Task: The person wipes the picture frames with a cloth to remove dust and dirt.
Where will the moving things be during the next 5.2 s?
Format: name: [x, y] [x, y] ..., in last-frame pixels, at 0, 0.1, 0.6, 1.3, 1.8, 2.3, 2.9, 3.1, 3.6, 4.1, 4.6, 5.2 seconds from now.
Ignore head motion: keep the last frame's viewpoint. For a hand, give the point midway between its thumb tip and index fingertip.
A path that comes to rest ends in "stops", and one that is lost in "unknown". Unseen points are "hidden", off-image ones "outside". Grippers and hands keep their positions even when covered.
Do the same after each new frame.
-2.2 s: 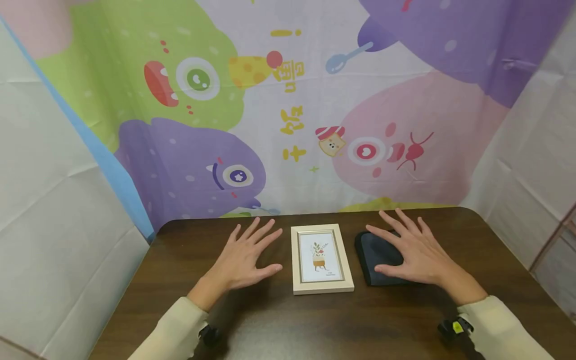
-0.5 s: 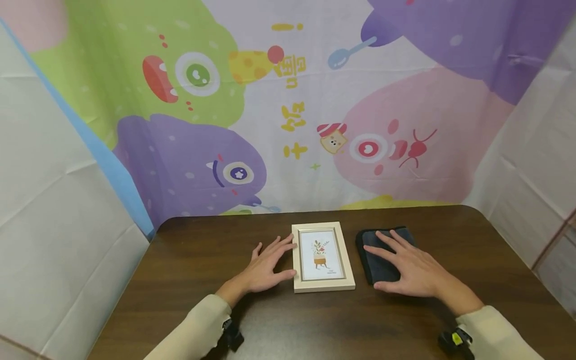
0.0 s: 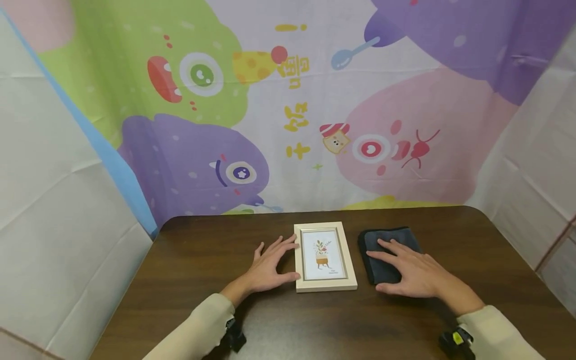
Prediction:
dark gray cleaning cloth: [390, 256] [390, 256] [390, 256] [390, 254] [389, 251] [389, 251] [389, 249] [388, 249] [383, 241] [381, 225] [375, 220] [359, 219]
right hand: [363, 265] [362, 265] [367, 267] [374, 260] [377, 254] [379, 250] [379, 249] [379, 249] [379, 234] [379, 220] [374, 215] [356, 214]

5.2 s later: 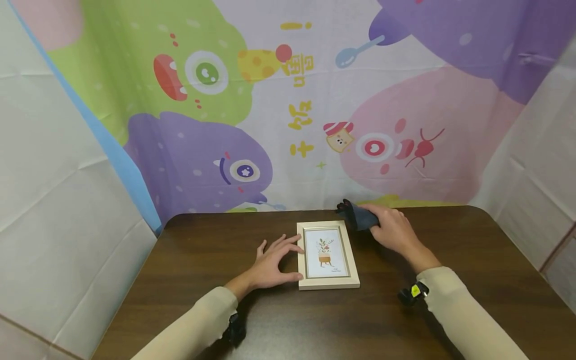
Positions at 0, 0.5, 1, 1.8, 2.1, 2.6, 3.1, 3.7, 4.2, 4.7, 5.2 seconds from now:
dark gray cleaning cloth: [362, 218] [348, 225] [345, 230] [348, 242] [351, 251] [356, 271] [356, 274] [353, 264] [348, 245] [345, 232] [343, 228]
right hand: [359, 213] [346, 221] [341, 231] [343, 243] [346, 252] [351, 271] [351, 274] [347, 264] [341, 245] [338, 232] [336, 228]

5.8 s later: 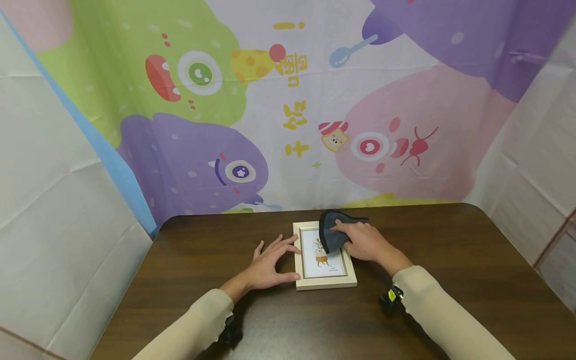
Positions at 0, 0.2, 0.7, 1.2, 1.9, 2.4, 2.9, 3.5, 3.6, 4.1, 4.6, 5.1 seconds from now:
dark gray cleaning cloth: [340, 230] [341, 232] [344, 243] [348, 258] [351, 269] [349, 260] [345, 246] [341, 233] [341, 233] [340, 231] [342, 219] [348, 219]
right hand: [333, 231] [334, 234] [338, 244] [341, 258] [343, 271] [341, 261] [337, 246] [332, 233] [333, 234] [335, 230] [342, 215] [344, 213]

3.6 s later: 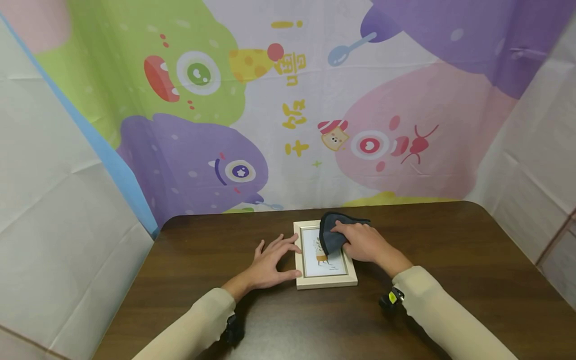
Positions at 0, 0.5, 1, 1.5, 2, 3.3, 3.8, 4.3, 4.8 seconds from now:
dark gray cleaning cloth: [341, 232] [341, 230] [342, 218] [348, 218] [348, 221] [350, 226] [353, 235] [357, 249] [360, 259]
right hand: [333, 233] [336, 229] [342, 214] [345, 212] [344, 215] [346, 221] [349, 230] [352, 244] [354, 253]

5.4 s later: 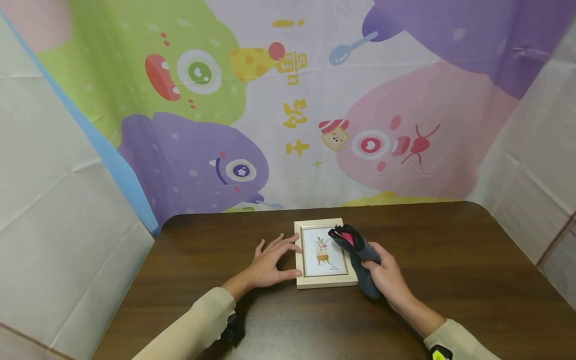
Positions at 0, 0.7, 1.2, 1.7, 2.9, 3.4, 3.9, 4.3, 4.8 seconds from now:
dark gray cleaning cloth: [360, 258] [357, 245] [353, 233] [348, 223] [352, 230] [355, 240] [358, 255] [359, 258] [356, 249]
right hand: [354, 250] [351, 239] [348, 227] [346, 217] [348, 225] [350, 235] [353, 248] [353, 252] [351, 243]

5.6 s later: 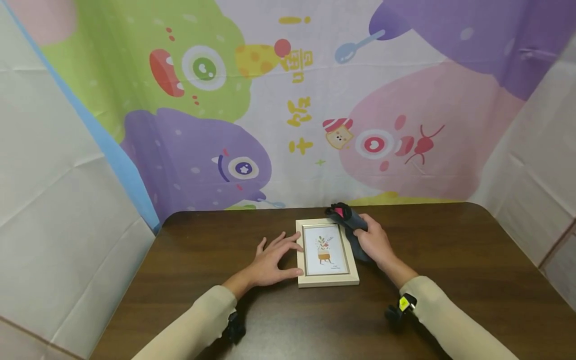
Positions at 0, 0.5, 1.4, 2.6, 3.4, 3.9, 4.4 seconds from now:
dark gray cleaning cloth: [352, 227] [350, 224] [346, 207] [322, 213] [320, 218] [321, 217] [336, 216]
right hand: [348, 222] [348, 218] [346, 202] [307, 215] [300, 225] [303, 224] [319, 222]

